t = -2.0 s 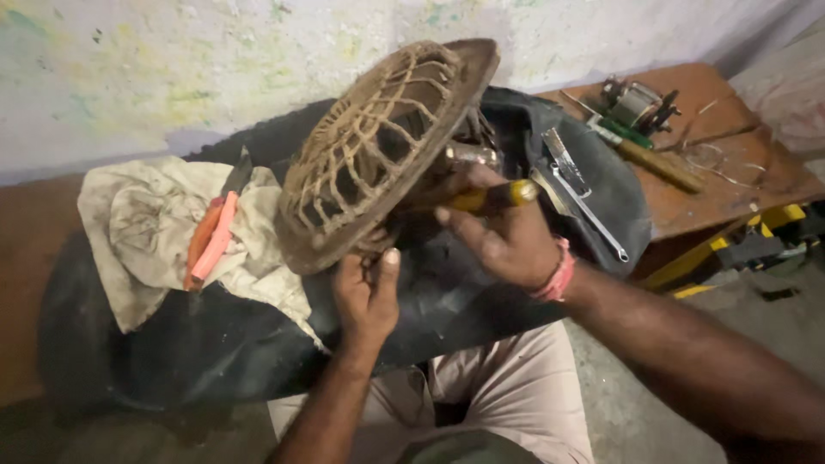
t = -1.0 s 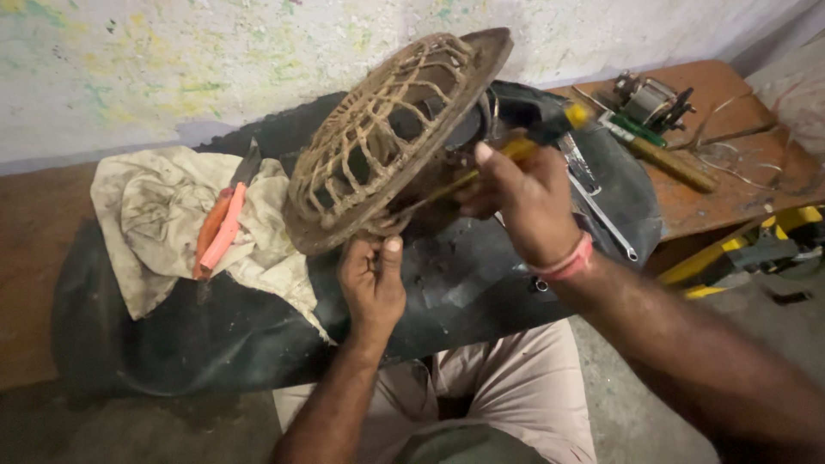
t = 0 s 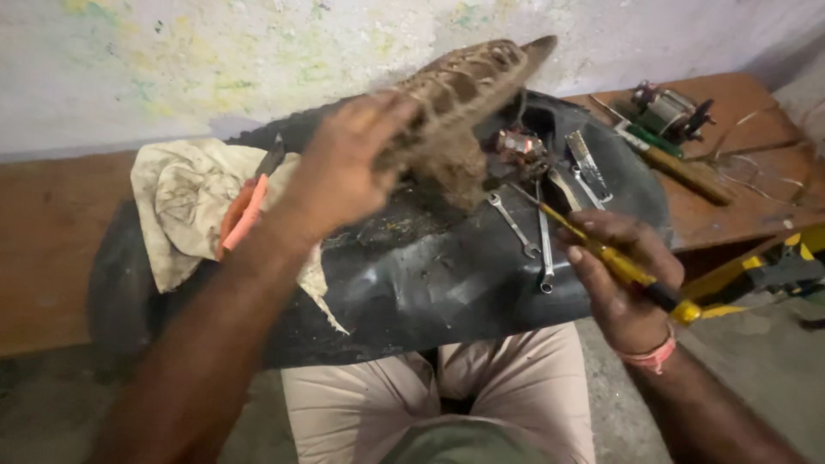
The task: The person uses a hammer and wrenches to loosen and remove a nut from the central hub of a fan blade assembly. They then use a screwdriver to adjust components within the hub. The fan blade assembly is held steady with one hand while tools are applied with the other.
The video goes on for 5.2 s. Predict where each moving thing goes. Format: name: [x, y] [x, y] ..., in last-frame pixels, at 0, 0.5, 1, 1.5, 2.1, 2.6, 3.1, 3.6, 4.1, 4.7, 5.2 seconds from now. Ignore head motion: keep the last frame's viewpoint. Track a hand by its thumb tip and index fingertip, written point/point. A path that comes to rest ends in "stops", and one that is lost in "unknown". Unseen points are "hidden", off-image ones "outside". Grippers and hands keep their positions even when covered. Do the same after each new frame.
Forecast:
dusty brown fan assembly with grille: [451, 110] [484, 143] [488, 129] [493, 131] stops
yellow and black screwdriver: [614, 260] [671, 249] [705, 210] [714, 188] [677, 213] [728, 220] [715, 196] [689, 196] [692, 243] [693, 198] [683, 210]
left hand: [406, 167]/[421, 97] [515, 249]/[552, 158] [565, 181]/[560, 114] [582, 222]/[564, 116] [595, 221]/[573, 117] [585, 228]/[570, 118] [593, 224]/[573, 115] [594, 223]/[575, 114] [583, 224]/[569, 113] [584, 225]/[567, 113] [586, 215]/[563, 108]
right hand: [579, 249]/[595, 232] [629, 235]/[613, 228] [668, 207]/[686, 192] [664, 185]/[662, 184] [626, 209]/[638, 203] [684, 206]/[695, 196] [671, 182]/[686, 174] [663, 190]/[650, 170] [655, 222]/[661, 209] [652, 185]/[657, 192] [622, 211]/[629, 204]

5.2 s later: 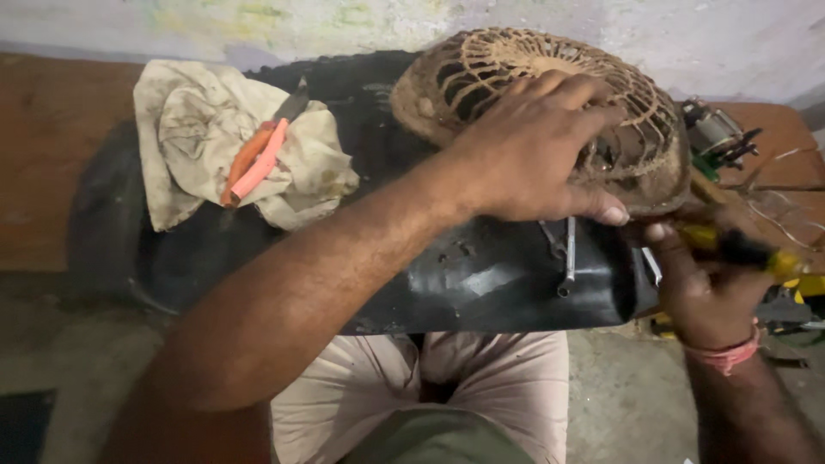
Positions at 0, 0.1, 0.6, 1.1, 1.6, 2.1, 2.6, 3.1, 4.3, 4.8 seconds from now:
dusty brown fan assembly with grille: [541, 116] [542, 115] [538, 100] [543, 102] [541, 102] [543, 100] [538, 101] [530, 100] [535, 105] [537, 106]
yellow and black screwdriver: [706, 238] [624, 258] [691, 322] [688, 235] [719, 218] [729, 211] [721, 203] [690, 209] [683, 242] [665, 269]
left hand: [614, 226]/[612, 109] [619, 216]/[616, 101] [667, 192]/[640, 108] [692, 177]/[647, 76] [697, 174]/[652, 74] [690, 175]/[649, 79] [679, 168]/[639, 69] [667, 158]/[636, 63] [636, 166]/[628, 82] [645, 177]/[637, 91]
right hand: [643, 228]/[652, 222] [597, 251]/[598, 235] [667, 305]/[683, 290] [656, 229]/[673, 213] [678, 206]/[697, 206] [695, 194]/[706, 195] [685, 187]/[696, 189] [659, 194]/[666, 175] [631, 219]/[639, 219] [625, 230]/[638, 228]

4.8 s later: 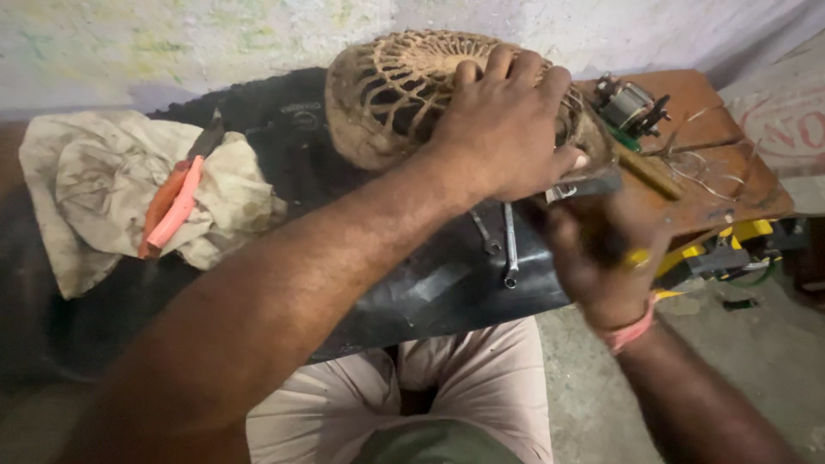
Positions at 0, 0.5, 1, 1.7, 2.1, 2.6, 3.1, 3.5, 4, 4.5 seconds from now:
yellow and black screwdriver: [603, 241] [598, 215] [612, 251] [474, 258] [527, 308] [549, 251] [519, 235] [573, 283] [603, 250] [595, 251]
left hand: [572, 156]/[551, 75] [561, 148]/[547, 70] [557, 155]/[543, 73] [560, 157]/[546, 69] [561, 144]/[541, 71] [557, 113]/[534, 18] [546, 106]/[519, 44] [562, 153]/[547, 72] [555, 156]/[546, 74] [555, 158]/[547, 75]
right hand: [562, 210]/[573, 206] [571, 195]/[576, 184] [591, 226]/[599, 228] [477, 240]/[467, 197] [512, 303]/[518, 291] [533, 238]/[542, 230] [513, 265]/[509, 239] [551, 263]/[553, 256] [580, 233]/[580, 225] [563, 226]/[565, 223]

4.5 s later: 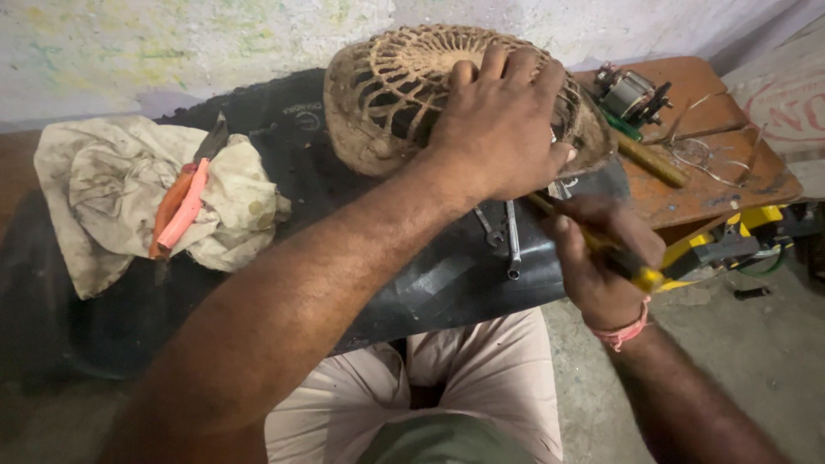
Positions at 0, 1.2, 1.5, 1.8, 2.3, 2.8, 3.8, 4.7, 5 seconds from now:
yellow and black screwdriver: [598, 241] [611, 222] [614, 194] [583, 233] [572, 250] [453, 247] [630, 185] [603, 244] [597, 223]
right hand: [565, 217]/[568, 214] [569, 194]/[574, 199] [587, 179]/[584, 181] [551, 208]/[553, 202] [533, 220]/[549, 211] [473, 218]/[466, 181] [588, 173]/[580, 157] [565, 213]/[558, 215] [556, 197]/[564, 197]

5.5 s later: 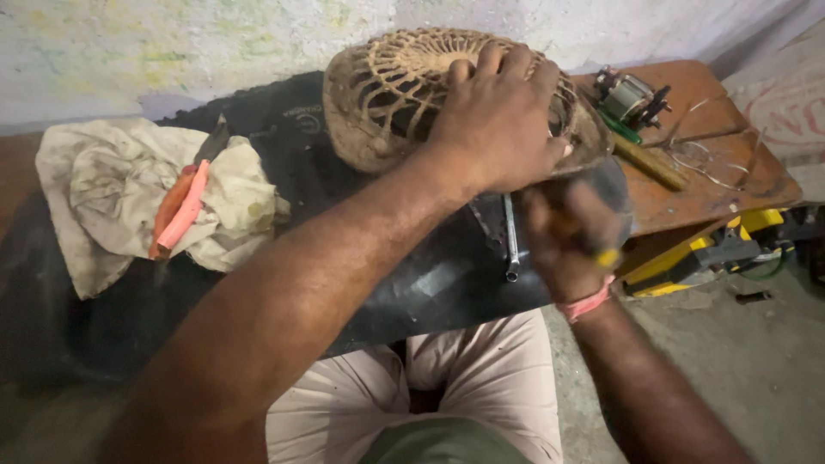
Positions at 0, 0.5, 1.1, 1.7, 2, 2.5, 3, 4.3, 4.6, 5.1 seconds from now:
yellow and black screwdriver: [572, 232] [585, 247] [573, 232] [579, 229] [592, 221] [613, 209] [601, 217] [596, 220] [598, 216] [654, 294]
left hand: [554, 146]/[539, 73] [556, 149]/[543, 64] [558, 149]/[542, 73] [554, 149]/[543, 68] [548, 145]/[535, 71] [553, 152]/[537, 76] [554, 149]/[542, 72] [555, 154]/[538, 83] [555, 153]/[541, 76] [541, 144]/[530, 59]
right hand: [535, 196]/[538, 194] [554, 209]/[561, 211] [539, 198]/[542, 202] [539, 202]/[541, 203] [580, 190]/[561, 198] [569, 182]/[561, 182] [563, 189]/[556, 189] [553, 201]/[549, 191] [553, 190]/[547, 192] [631, 263]/[618, 255]

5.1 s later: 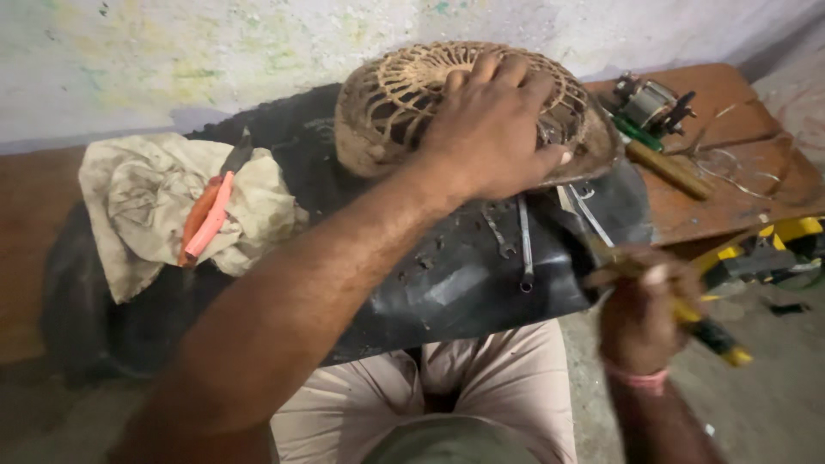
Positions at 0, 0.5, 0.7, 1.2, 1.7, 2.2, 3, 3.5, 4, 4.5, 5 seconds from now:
dusty brown fan assembly with grille: [474, 113] [467, 117] [467, 125] [469, 126] [440, 102] [412, 121] [402, 136] [402, 136] [402, 136] [409, 130] [424, 121]
yellow and black screwdriver: [675, 307] [616, 155] [626, 159] stops
silver offset ring wrench: [525, 237] [525, 237] [525, 237] [525, 237] [525, 237] [519, 206] [521, 186] [517, 215] [451, 263] [431, 248] [428, 220]
left hand: [558, 152]/[547, 66] [549, 149]/[530, 81] [548, 167]/[533, 101] [543, 172]/[527, 108] [481, 78]/[458, 38] [382, 178]/[376, 144] [434, 305]/[435, 287] [464, 264]/[458, 225] [436, 229]/[442, 201] [441, 191]/[429, 168] [448, 175]/[437, 153]
right hand: [652, 273]/[638, 265] [618, 172]/[625, 138] [504, 260]/[517, 225] [476, 295]/[480, 287] [538, 173]/[552, 161] [508, 235]/[528, 224] [531, 214]/[551, 185] [536, 232]/[525, 210] [460, 277]/[458, 257] [535, 174]/[539, 166] [538, 180]/[540, 177]

